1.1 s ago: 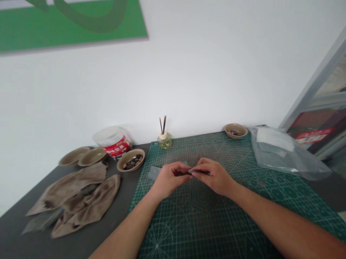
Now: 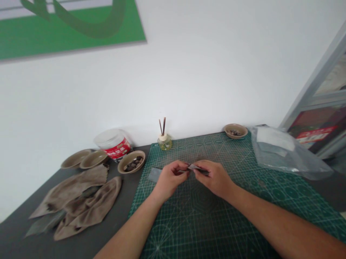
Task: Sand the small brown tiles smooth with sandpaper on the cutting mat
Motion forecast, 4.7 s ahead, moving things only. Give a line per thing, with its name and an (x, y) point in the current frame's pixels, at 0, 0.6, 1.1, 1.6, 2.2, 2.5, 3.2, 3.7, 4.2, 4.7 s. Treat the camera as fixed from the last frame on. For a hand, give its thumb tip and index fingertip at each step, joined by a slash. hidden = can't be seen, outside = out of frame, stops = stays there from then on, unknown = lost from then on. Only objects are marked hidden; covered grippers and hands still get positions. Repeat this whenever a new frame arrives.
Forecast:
small dark brown tile: (187, 170) (186, 171) (187, 166) (183, 172) (186, 166) (185, 164) (185, 170) (184, 171) (186, 166) (180, 163)
worn brown sandpaper square: (197, 168) (193, 170) (197, 165) (191, 169) (196, 166) (201, 163) (192, 169) (191, 171) (195, 167) (193, 184)
left hand: (191, 174)/(188, 170) (190, 174)/(188, 170) (189, 170)/(186, 167) (189, 173)/(186, 170) (188, 170)/(184, 167) (188, 169)/(185, 162) (189, 173)/(187, 172) (189, 173)/(186, 174) (190, 170)/(184, 170) (182, 167)/(179, 165)
right hand: (196, 172)/(191, 169) (196, 175)/(186, 164) (200, 170)/(191, 159) (196, 175)/(185, 164) (199, 172)/(190, 162) (200, 168)/(195, 160) (197, 175)/(185, 165) (196, 174)/(186, 164) (196, 173)/(188, 161) (195, 187)/(193, 184)

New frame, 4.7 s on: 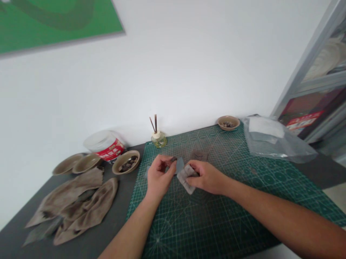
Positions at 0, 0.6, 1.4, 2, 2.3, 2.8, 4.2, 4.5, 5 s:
small dark brown tile: (174, 159) (193, 189) (200, 191) (203, 191) (201, 189) (203, 191) (204, 196) (199, 191) (201, 195)
worn brown sandpaper square: (187, 178) (200, 198) (199, 200) (198, 199) stops
left hand: (176, 163)/(172, 161) (193, 195)/(195, 195) (195, 203)/(199, 195) (198, 205)/(197, 195) (199, 207)/(197, 195) (200, 209)/(197, 195) stops
right hand: (189, 181)/(187, 179) (199, 198)/(195, 190) (202, 197)/(202, 196) (203, 199)/(203, 199) (204, 198)/(204, 199) (202, 199)/(202, 201) (206, 202)/(206, 203) (202, 199)/(201, 200) (201, 202)/(202, 203)

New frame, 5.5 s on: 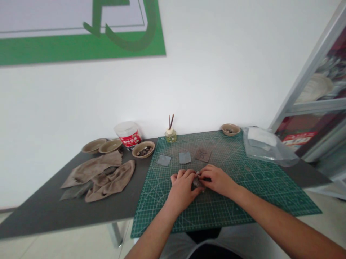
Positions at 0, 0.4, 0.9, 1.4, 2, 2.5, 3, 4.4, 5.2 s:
small dark brown tile: (200, 176) (202, 174) (202, 181) (194, 179) (189, 174) (190, 175) stops
worn brown sandpaper square: (198, 182) (199, 181) (198, 180) (200, 183) (201, 183) (201, 180) (224, 165) hidden hidden
left hand: (202, 189)/(201, 177) (202, 189)/(200, 177) (201, 189)/(200, 179) (194, 180)/(195, 176) (191, 177)/(190, 175) (192, 178)/(192, 176) (192, 177)/(191, 175) (192, 177)/(194, 174) (192, 177)/(194, 175)
right hand: (203, 181)/(201, 182) (203, 181)/(204, 182) (203, 184)/(203, 185) (197, 185)/(194, 178) (204, 184)/(204, 176) (203, 191)/(201, 177) (222, 167)/(226, 167) (215, 151)/(210, 143) (208, 152)/(204, 146)

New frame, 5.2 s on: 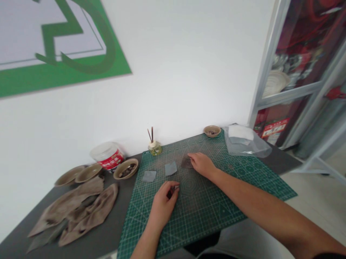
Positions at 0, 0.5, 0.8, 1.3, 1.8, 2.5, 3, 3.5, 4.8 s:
small dark brown tile: (177, 186) (177, 187) (178, 188) (176, 187) (168, 175) (167, 162) (169, 163) (170, 165) (173, 167)
brown sandpaper square with white back: (187, 162) (187, 162) (188, 163) (188, 148) (173, 160) (180, 153) (177, 159) (177, 158) (177, 160)
left hand: (177, 190)/(179, 187) (178, 190)/(180, 187) (178, 191)/(181, 188) (177, 190)/(179, 186) (171, 176)/(172, 162) (168, 164)/(168, 163) (170, 166)/(170, 163) (170, 169)/(171, 165) (174, 170)/(168, 165)
right hand: (192, 159)/(188, 154) (201, 163)/(202, 152) (188, 171)/(188, 158) (192, 149)/(190, 153) (177, 156)/(174, 158) (178, 155)/(175, 154) (174, 164)/(173, 161) (173, 163)/(173, 161) (176, 166)/(173, 165)

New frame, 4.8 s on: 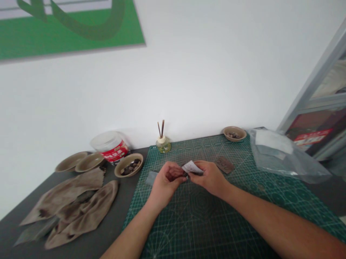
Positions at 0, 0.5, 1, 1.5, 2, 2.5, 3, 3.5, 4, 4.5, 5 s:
small dark brown tile: (185, 176) (185, 176) (184, 176) (184, 176) (184, 176) (184, 177) (182, 177) (181, 169) (184, 173) (179, 175) (176, 176)
brown sandpaper square with white back: (192, 168) (192, 169) (192, 170) (192, 169) (190, 171) (191, 172) (190, 174) (194, 165) (191, 171) (186, 176) (184, 178)
right hand: (191, 176)/(186, 173) (191, 176)/(185, 173) (190, 178)/(184, 173) (191, 177)/(184, 173) (190, 178)/(182, 175) (189, 179)/(182, 177) (190, 181)/(182, 178) (192, 174)/(188, 171) (188, 177)/(182, 169) (189, 181)/(180, 168) (191, 182)/(180, 166)

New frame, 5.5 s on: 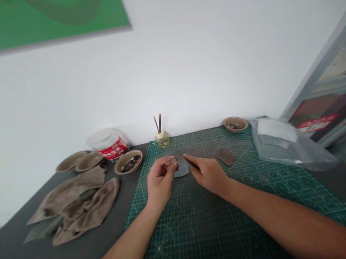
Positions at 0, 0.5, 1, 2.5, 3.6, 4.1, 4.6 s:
small dark brown tile: (176, 160) (179, 170) (179, 170) (178, 168) (182, 170) (185, 168) (185, 170)
brown sandpaper square with white back: (191, 164) (186, 169) (184, 169) (185, 170) (190, 169) (194, 164) (193, 164)
left hand: (178, 165)/(174, 161) (183, 170)/(180, 173) (182, 170)/(177, 172) (181, 169)/(177, 170) (184, 172)/(182, 170) (185, 173)/(185, 171) (185, 174)/(185, 175)
right hand: (192, 169)/(184, 157) (194, 171)/(181, 162) (191, 173)/(181, 162) (191, 174)/(181, 162) (190, 176)/(185, 169) (190, 169)/(194, 171) (190, 169)/(195, 173)

